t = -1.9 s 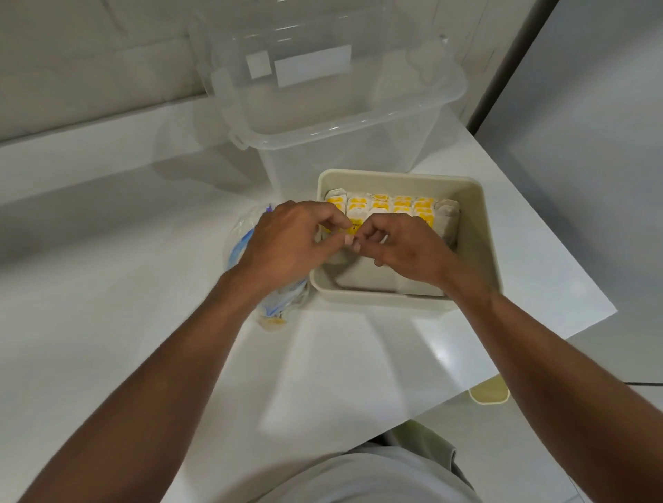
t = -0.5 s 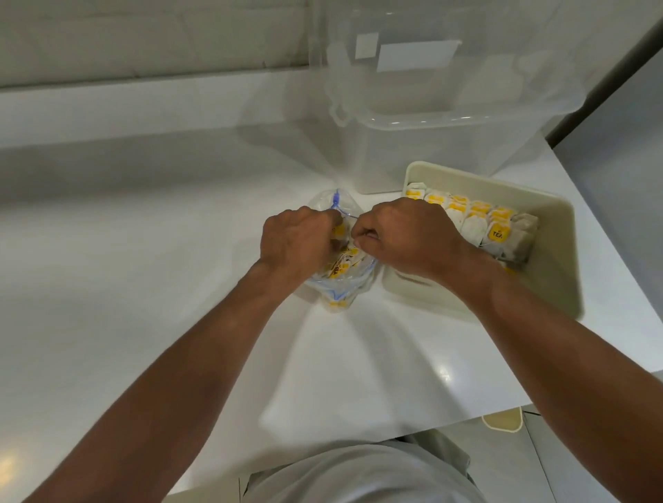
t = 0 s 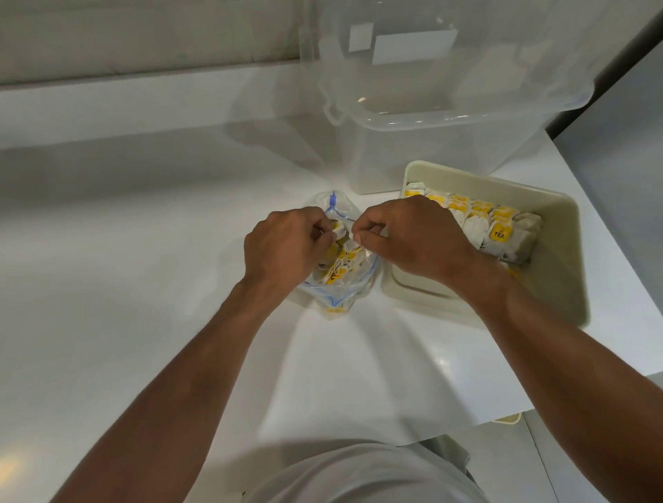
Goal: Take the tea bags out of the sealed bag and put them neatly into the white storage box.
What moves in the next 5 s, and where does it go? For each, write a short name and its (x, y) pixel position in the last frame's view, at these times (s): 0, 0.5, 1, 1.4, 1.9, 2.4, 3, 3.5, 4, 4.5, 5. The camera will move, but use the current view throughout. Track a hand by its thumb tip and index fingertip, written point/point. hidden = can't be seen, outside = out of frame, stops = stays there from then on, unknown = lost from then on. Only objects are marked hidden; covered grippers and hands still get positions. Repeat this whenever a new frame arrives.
tea bag with yellow tag: (350, 243) (361, 223) (368, 232) (365, 228) (371, 218) (362, 234) (403, 214) (473, 225) (484, 268) (479, 242) (477, 241)
tea bag with yellow tag: hidden hidden hidden (336, 240) (334, 219) (335, 219) (369, 204) (446, 211) (450, 261) (450, 236) (452, 232)
left hand: (333, 227)/(324, 229) (330, 232)/(333, 225) (345, 244)/(340, 240) (343, 242)/(333, 235) (346, 216)/(334, 211) (343, 216)/(342, 209) (365, 203)/(374, 196) (447, 212)/(457, 196) (461, 250)/(462, 248) (449, 221)/(459, 221) (459, 242)/(455, 231)
right hand: (357, 228)/(354, 230) (360, 211)/(368, 219) (366, 219)/(370, 216) (367, 218)/(371, 216) (377, 207)/(378, 203) (364, 224)/(363, 221) (414, 203)/(408, 199) (479, 217)/(476, 208) (492, 263)/(485, 259) (495, 233)/(481, 228) (482, 248)/(495, 248)

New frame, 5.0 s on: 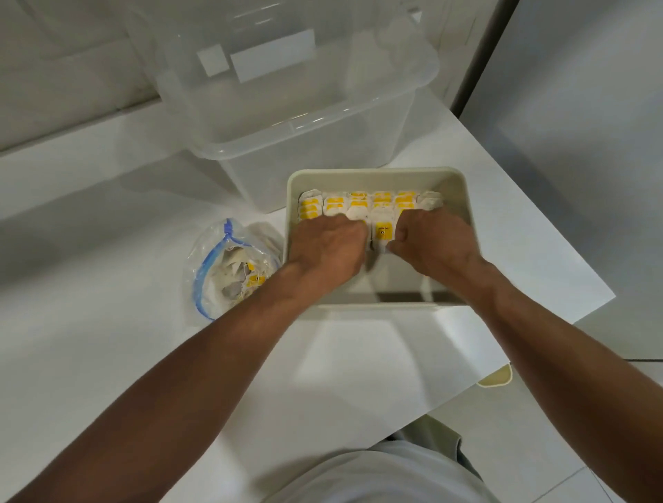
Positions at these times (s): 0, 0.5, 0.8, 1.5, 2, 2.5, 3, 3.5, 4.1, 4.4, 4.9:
tea bag with yellow tag: (382, 233) (368, 237) stops
white tea bag: hidden hidden hidden hidden hidden hidden hidden hidden (233, 246) (227, 233) (231, 229)
left hand: (359, 242)/(356, 230) (363, 258)/(362, 244) (358, 255)/(351, 244) (358, 239)/(354, 219) (248, 254)/(263, 247) (231, 310)/(220, 289) (228, 270)/(229, 260) (230, 266)/(226, 276) (208, 272)/(211, 253) (232, 277)/(232, 248) (234, 278)/(237, 279)
right hand: (389, 239)/(404, 235) (381, 241)/(394, 233) (378, 237)/(396, 226) (364, 242)/(373, 243) (296, 259)/(302, 257) (246, 293)/(255, 286) (246, 283)/(261, 279) (243, 276)/(249, 266) (247, 251)/(246, 250) (234, 237)/(239, 238) (224, 228)/(245, 231)

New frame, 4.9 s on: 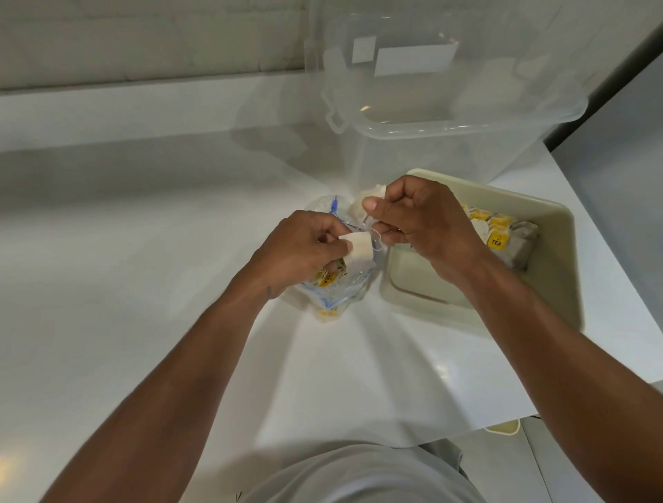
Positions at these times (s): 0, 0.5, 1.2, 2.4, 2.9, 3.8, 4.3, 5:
white tea bag: (371, 201) (376, 204) (385, 222) (463, 226) (506, 238) (528, 277) (523, 265) (526, 261)
tea bag with yellow tag: (356, 248) (343, 236) (332, 229) (438, 223) (478, 230) (503, 272) (501, 249) (497, 250)
left hand: (348, 248)/(355, 249) (334, 227)/(346, 225) (337, 222)/(345, 212) (433, 214)/(447, 200) (480, 225)/(495, 211) (500, 265)/(514, 246) (490, 245)/(510, 231) (492, 259)/(490, 253)
right hand: (364, 199)/(382, 207) (385, 197)/(381, 197) (386, 213)/(390, 215) (462, 225)/(459, 215) (530, 241)/(514, 232) (542, 249)/(533, 255) (541, 227)/(536, 235) (564, 242)/(550, 242)

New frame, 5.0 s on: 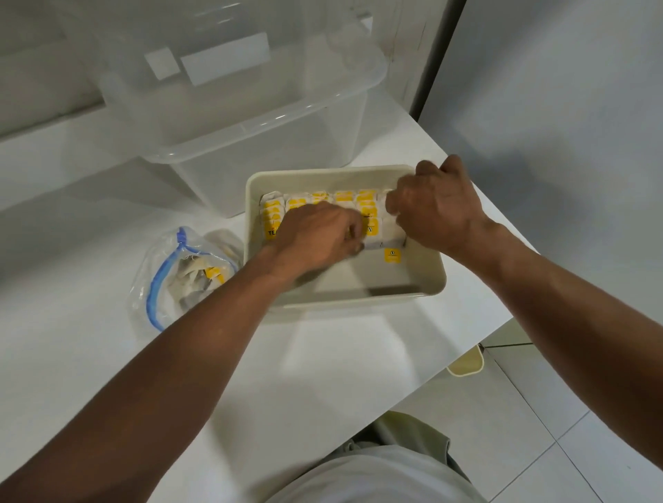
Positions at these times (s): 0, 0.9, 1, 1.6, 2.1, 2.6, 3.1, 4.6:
tea bag with yellow tag: hidden hidden hidden hidden hidden hidden (167, 298) (149, 284)
tea bag with yellow tag: hidden hidden hidden hidden (186, 290) (168, 289) (186, 292) (194, 267)
left hand: (358, 240)/(358, 234) (346, 252)/(351, 234) (338, 248)/(342, 231) (229, 267)/(235, 253) (179, 310)/(181, 294) (166, 299)/(168, 306) (163, 298)/(155, 286) (153, 273)/(147, 274)
right hand: (414, 203)/(405, 206) (365, 238)/(361, 227) (352, 240)/(350, 233) (253, 260)/(254, 255) (188, 278)/(178, 272) (174, 287)/(158, 280) (164, 320)/(160, 283) (190, 255)/(194, 251)

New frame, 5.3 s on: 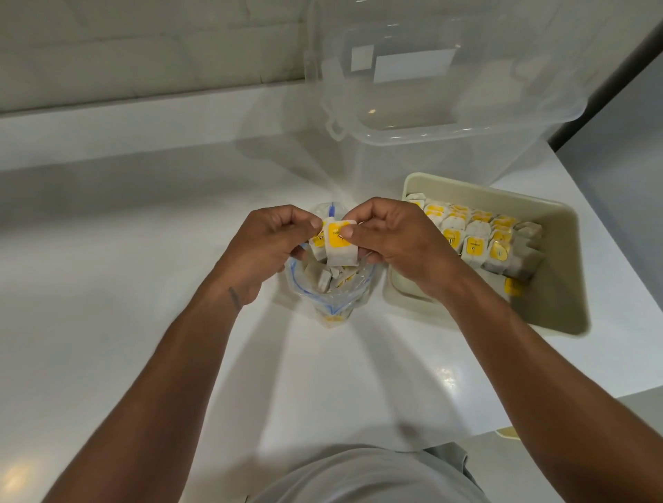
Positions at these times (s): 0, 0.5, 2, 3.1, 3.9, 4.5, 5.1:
tea bag with yellow tag: (318, 241) (331, 245) (419, 240) (409, 246) hidden hidden hidden
tea bag with yellow tag: (342, 242) (358, 246) (444, 241) (429, 250) hidden hidden hidden
left hand: (317, 219)/(322, 228) (333, 228)/(335, 235) (417, 219)/(421, 228) (418, 209)/(422, 218) (407, 253)/(411, 250) (427, 239)/(423, 240) (336, 286)/(327, 270)
right hand: (340, 229)/(343, 226) (362, 235)/(363, 232) (451, 237)/(455, 231) (434, 243)/(445, 240) (432, 262)/(431, 254) (428, 242)/(430, 244) (339, 263)/(329, 262)

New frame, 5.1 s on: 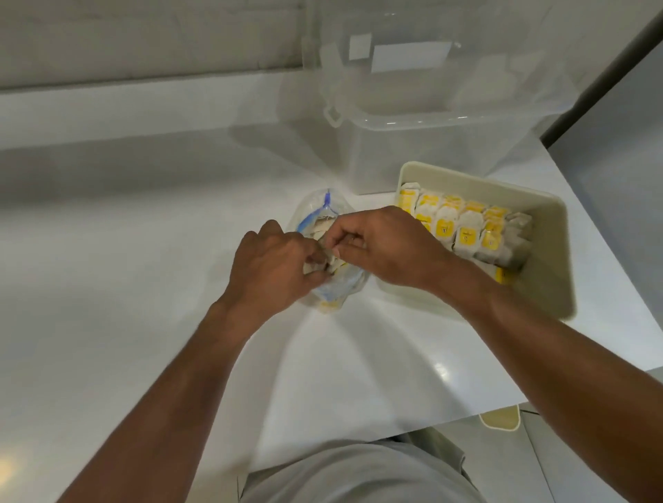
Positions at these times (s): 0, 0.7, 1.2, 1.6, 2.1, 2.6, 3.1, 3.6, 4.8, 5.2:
tea bag with yellow tag: hidden hidden (316, 251) (316, 244) (321, 227) (319, 222) (330, 217) (331, 231) (349, 212) (408, 202)
tea bag with yellow tag: hidden hidden (328, 249) (338, 238) (344, 228) (353, 209) (360, 203) (357, 221) (375, 223) (434, 219)
left hand: (332, 269)/(323, 255) (328, 262)/(305, 257) (321, 258)/(306, 253) (319, 246)/(316, 235) (323, 237)/(320, 226) (328, 224)/(317, 231) (326, 228)/(331, 221) (333, 225)/(327, 229) (347, 206)/(349, 206) (403, 197)/(410, 190)
right hand: (335, 246)/(325, 245) (331, 243)/(319, 238) (332, 237)/(328, 233) (341, 223)/(327, 221) (348, 224)/(341, 219) (357, 226)/(356, 192) (354, 212)/(346, 199) (349, 213)/(348, 213) (373, 220)/(373, 212) (436, 217)/(436, 209)

